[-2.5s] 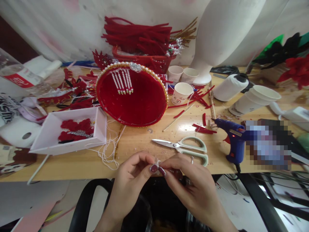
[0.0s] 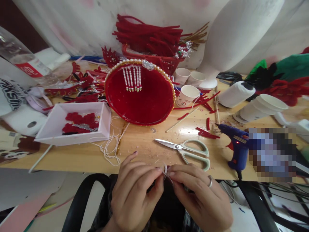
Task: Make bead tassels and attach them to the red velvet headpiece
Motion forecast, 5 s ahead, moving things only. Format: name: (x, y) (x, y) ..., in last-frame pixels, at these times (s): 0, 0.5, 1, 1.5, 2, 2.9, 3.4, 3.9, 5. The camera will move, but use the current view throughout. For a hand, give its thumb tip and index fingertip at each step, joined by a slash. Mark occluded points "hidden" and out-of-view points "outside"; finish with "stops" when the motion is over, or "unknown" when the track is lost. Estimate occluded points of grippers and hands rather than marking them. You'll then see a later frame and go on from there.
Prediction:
white bead tassel on string: (166, 171) (166, 173) (164, 172) (163, 166) (166, 155) (166, 150) (167, 152) (165, 153) (165, 152)
left hand: (156, 172)/(164, 174) (155, 172)/(165, 171) (155, 167)/(162, 171) (157, 162)/(162, 166) (155, 156)/(161, 160) (161, 159)/(168, 159) (161, 159)/(168, 158) (158, 158)/(158, 170) (140, 143)/(142, 148)
right hand: (176, 177)/(168, 178) (175, 178)/(168, 178) (175, 176)/(166, 170) (168, 168)/(165, 172) (173, 157)/(170, 161) (171, 156)/(167, 158) (170, 156)/(166, 158) (171, 156)/(167, 163) (171, 154)/(167, 161)

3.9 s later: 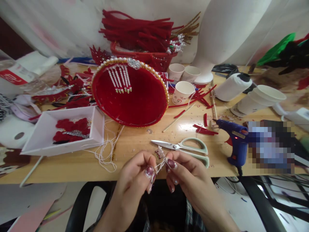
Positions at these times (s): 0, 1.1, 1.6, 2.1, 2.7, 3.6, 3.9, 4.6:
white bead tassel on string: (161, 157) (161, 155) (162, 152) (161, 153) (157, 155) (153, 162) (161, 161) (169, 155)
left hand: (153, 163)/(154, 175) (134, 149)/(135, 154) (140, 150)/(131, 145) (138, 153)/(142, 143) (148, 155)/(152, 158) (143, 146)/(145, 152) (157, 148)/(159, 152) (165, 145)/(166, 154)
right hand: (167, 159)/(164, 166) (167, 157)/(164, 164) (171, 156)/(167, 161) (168, 157)/(165, 161) (160, 157)/(158, 158) (161, 157)/(157, 162) (163, 149)/(165, 162) (174, 149)/(173, 162)

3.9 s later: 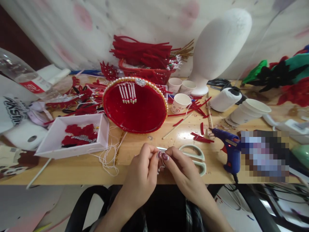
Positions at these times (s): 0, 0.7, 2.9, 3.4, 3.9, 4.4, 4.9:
white bead tassel on string: (160, 165) (168, 159) (195, 188) (174, 158) (173, 167) (175, 162) (167, 161)
left hand: (157, 153)/(159, 157) (164, 150)/(166, 158) unknown
right hand: (163, 154)/(164, 166) (172, 153)/(172, 166) (181, 190)/(193, 198) (174, 161)/(179, 169) (177, 170)/(183, 184) (178, 163)/(179, 171) (172, 164)/(169, 162)

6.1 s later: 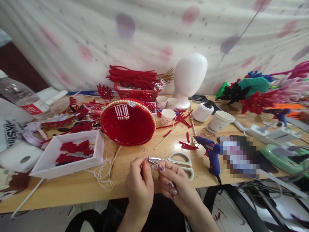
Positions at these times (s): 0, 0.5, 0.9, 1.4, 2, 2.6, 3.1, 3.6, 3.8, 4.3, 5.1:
white bead tassel on string: (154, 166) (155, 170) (155, 165) (157, 176) (155, 173) (157, 155) (142, 132) (133, 113) (135, 112) (138, 112) (144, 114)
left hand: (145, 161)/(146, 160) (144, 161)/(146, 161) (147, 161)/(149, 161) (149, 160)/(148, 173) (149, 148)/(140, 171) (146, 151)/(133, 162) (133, 120)/(126, 119) (121, 99)/(118, 105) (123, 98)/(124, 103) (128, 96)/(132, 98) (138, 97)/(140, 101)
right hand: (160, 165)/(160, 172) (159, 169)/(157, 173) (158, 164)/(160, 175) (158, 172)/(167, 182) (159, 164)/(165, 178) (162, 150)/(158, 153) (156, 127)/(153, 128) (148, 110)/(146, 110) (149, 110)/(147, 110) (151, 111)/(150, 112) (155, 114)/(153, 114)

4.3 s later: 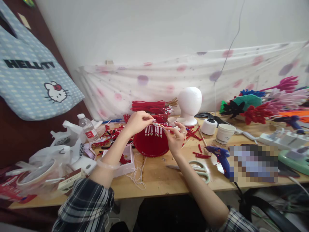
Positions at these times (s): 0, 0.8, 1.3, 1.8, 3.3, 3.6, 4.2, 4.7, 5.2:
white bead tassel on string: (158, 130) (162, 130) (161, 130) (161, 130) (172, 140) (168, 144) (173, 158) (173, 159) (171, 158)
left hand: (152, 120)/(154, 121) (159, 120)/(159, 122) (158, 120)/(159, 122) (157, 124)/(157, 125) (161, 144)/(162, 150) (162, 160)/(164, 170) (159, 163)/(160, 173) (172, 162)/(170, 162) (172, 160)/(175, 164)
right hand: (166, 129)/(165, 129) (169, 130)/(168, 130) (168, 131)/(166, 132) (170, 126)/(168, 127) (181, 142)/(180, 143) (179, 147)/(178, 147) (180, 161)/(178, 160) stops

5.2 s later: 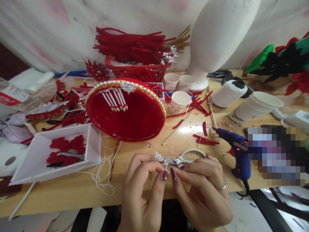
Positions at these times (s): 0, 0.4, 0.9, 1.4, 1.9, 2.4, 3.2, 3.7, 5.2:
white bead tassel on string: (160, 159) (160, 158) (161, 157) (163, 161) (163, 163) (163, 166) (177, 157) (163, 154) (167, 177)
left hand: (161, 170)/(166, 176) (160, 172)/(167, 173) (162, 165)/(161, 163) (161, 169)/(166, 167) (160, 173)/(164, 169) (162, 173)/(156, 170) (193, 192)/(184, 183) unknown
right hand: (176, 167)/(175, 173) (174, 167)/(175, 172) (175, 166)/(174, 172) (175, 170)/(174, 177) (178, 173)/(175, 183) (180, 175)/(178, 179) (200, 153)/(197, 156) (200, 141)/(196, 147) (193, 174)/(189, 187)

